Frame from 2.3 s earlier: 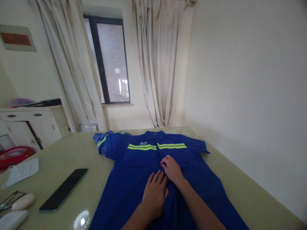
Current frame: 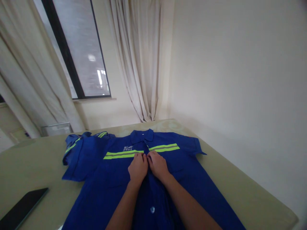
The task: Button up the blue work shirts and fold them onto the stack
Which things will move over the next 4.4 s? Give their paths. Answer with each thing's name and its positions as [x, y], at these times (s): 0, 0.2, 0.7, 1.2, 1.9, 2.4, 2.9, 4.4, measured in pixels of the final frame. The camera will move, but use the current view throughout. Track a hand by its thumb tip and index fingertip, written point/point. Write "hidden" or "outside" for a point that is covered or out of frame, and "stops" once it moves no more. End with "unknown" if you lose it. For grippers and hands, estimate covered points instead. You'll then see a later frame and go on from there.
dark blue work shirt with reflective stripes: [148, 179] [147, 181] [147, 182] [147, 182] [147, 184] [148, 189] [147, 188] [147, 192]
left hand: [144, 155]/[145, 156] [144, 154]/[144, 159] [143, 152]/[143, 155] [145, 152]/[145, 159] [147, 160]/[149, 157] [149, 185]/[150, 170] [140, 154]/[141, 156] [140, 153]/[143, 155]
right hand: [148, 157]/[147, 158] [147, 156]/[146, 158] [147, 156]/[146, 157] [146, 156]/[146, 157] [153, 154]/[150, 149] [147, 157]/[145, 154] [145, 155]/[144, 155] [144, 155]/[144, 157]

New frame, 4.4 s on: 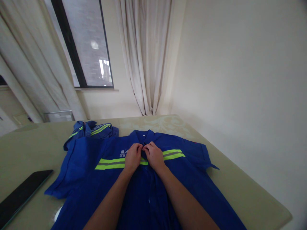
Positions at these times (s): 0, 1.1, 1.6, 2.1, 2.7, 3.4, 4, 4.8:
dark blue work shirt with reflective stripes: [145, 182] [146, 179] [146, 183] [116, 173] [78, 162] stops
left hand: [141, 146]/[143, 148] [161, 202]/[169, 183] [147, 167]/[150, 162] unknown
right hand: [144, 148]/[144, 149] [146, 139]/[147, 135] [170, 144]/[167, 141] [185, 150]/[183, 150] [174, 153]/[170, 149] [133, 170]/[129, 175] [134, 169]/[130, 172] [134, 170]/[130, 168]

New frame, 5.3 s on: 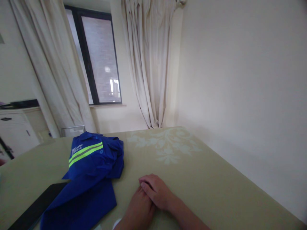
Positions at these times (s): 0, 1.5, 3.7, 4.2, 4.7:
dark blue work shirt with reflective stripes: [90, 174] [90, 174] [166, 195] [148, 193] [145, 176]
left hand: [154, 200]/[161, 188] [154, 200]/[161, 187] [145, 183]/[152, 180] [119, 166]/[116, 162] [131, 176]/[131, 169]
right hand: [142, 185]/[138, 183] [142, 184]/[138, 182] [171, 153]/[165, 158] [176, 151]/[171, 155] [174, 153]/[175, 153]

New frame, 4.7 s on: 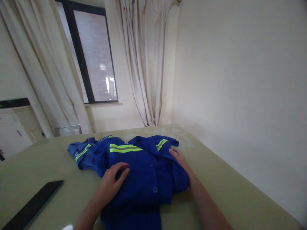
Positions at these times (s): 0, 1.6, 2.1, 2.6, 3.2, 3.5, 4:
left hand: [128, 171]/[128, 165] [119, 162]/[129, 157] [134, 178]/[134, 170] [130, 175]/[134, 168] [145, 187]/[147, 170] [122, 172]/[127, 163] [133, 173]/[134, 177]
right hand: [169, 149]/[170, 149] [172, 153]/[170, 150] [179, 149]/[173, 149] [184, 149]/[181, 149] [174, 151]/[173, 147] [166, 156]/[165, 160] [157, 162]/[155, 157]

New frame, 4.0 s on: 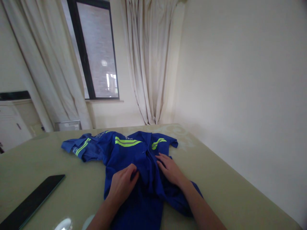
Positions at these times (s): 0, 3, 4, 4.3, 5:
dark blue work shirt with reflective stripes: [142, 172] [145, 169] [149, 179] [149, 178] [143, 182]
left hand: [135, 171]/[135, 175] [155, 194]/[155, 167] outside/[170, 228] [133, 169]/[135, 161] unknown
right hand: [158, 161]/[156, 156] [163, 153]/[170, 149] [160, 157]/[162, 166] [160, 161]/[159, 162] [162, 161]/[159, 164]

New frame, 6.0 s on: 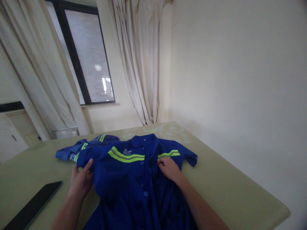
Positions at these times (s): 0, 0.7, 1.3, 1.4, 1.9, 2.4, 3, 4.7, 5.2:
dark blue work shirt with reflective stripes: [141, 181] [139, 177] [145, 176] [145, 173] [142, 173] [144, 174] [145, 174] [138, 174] [141, 178]
left hand: [93, 158]/[90, 155] [76, 158]/[59, 156] [137, 170]/[136, 160] [136, 165]/[135, 156] [135, 163]/[135, 156] stops
right hand: [161, 164]/[157, 165] [161, 163]/[156, 164] [155, 156]/[154, 151] [154, 153]/[153, 148] [135, 147]/[138, 139] unknown

